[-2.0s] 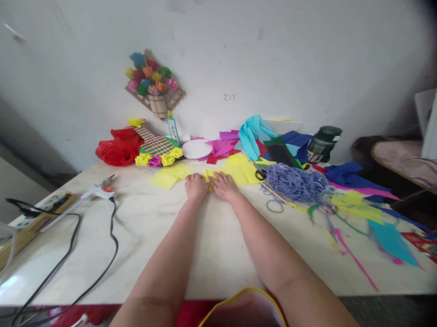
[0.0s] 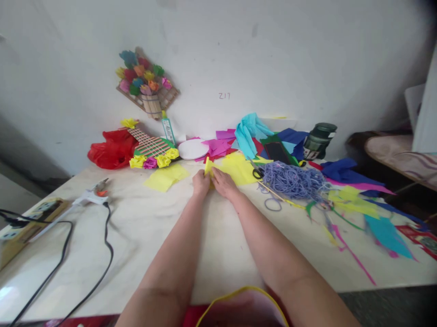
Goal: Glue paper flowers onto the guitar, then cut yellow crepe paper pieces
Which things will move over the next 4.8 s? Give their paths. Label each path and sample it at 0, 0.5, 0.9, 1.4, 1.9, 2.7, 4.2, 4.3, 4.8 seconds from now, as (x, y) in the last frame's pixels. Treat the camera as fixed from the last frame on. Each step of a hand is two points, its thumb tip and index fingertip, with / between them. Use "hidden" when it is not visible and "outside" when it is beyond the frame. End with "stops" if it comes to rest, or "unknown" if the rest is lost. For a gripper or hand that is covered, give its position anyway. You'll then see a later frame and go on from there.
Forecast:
yellow crepe paper strip: (210, 169) (218, 172) (224, 171) (224, 170) (222, 171) (209, 170) (202, 170) stops
black-handled scissors: (258, 173) (258, 173) (256, 168) (256, 168) (258, 165) (228, 175) (227, 183) (228, 184) (223, 185)
left hand: (208, 173)/(208, 176) (210, 171)/(210, 172) (213, 171)/(213, 170) (212, 170)/(213, 170) (212, 171)/(212, 170) (200, 169)/(201, 169) (195, 171)/(196, 167) stops
right hand: (213, 177)/(212, 168) (234, 173)/(233, 175) (257, 174)/(256, 172) (259, 170)/(260, 168) (254, 164)/(256, 162) (222, 173)/(225, 174) (225, 180)/(222, 187) (226, 182)/(224, 190) (221, 183)/(219, 191)

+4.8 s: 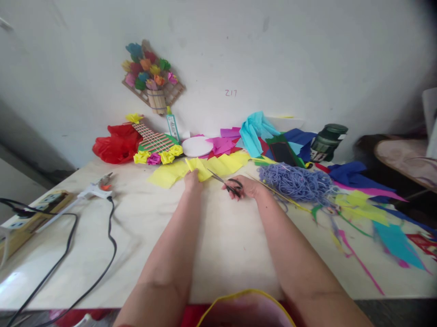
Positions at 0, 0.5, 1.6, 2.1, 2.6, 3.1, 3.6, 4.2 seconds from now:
right hand: (225, 182)/(223, 190) (217, 179)/(218, 186) stops

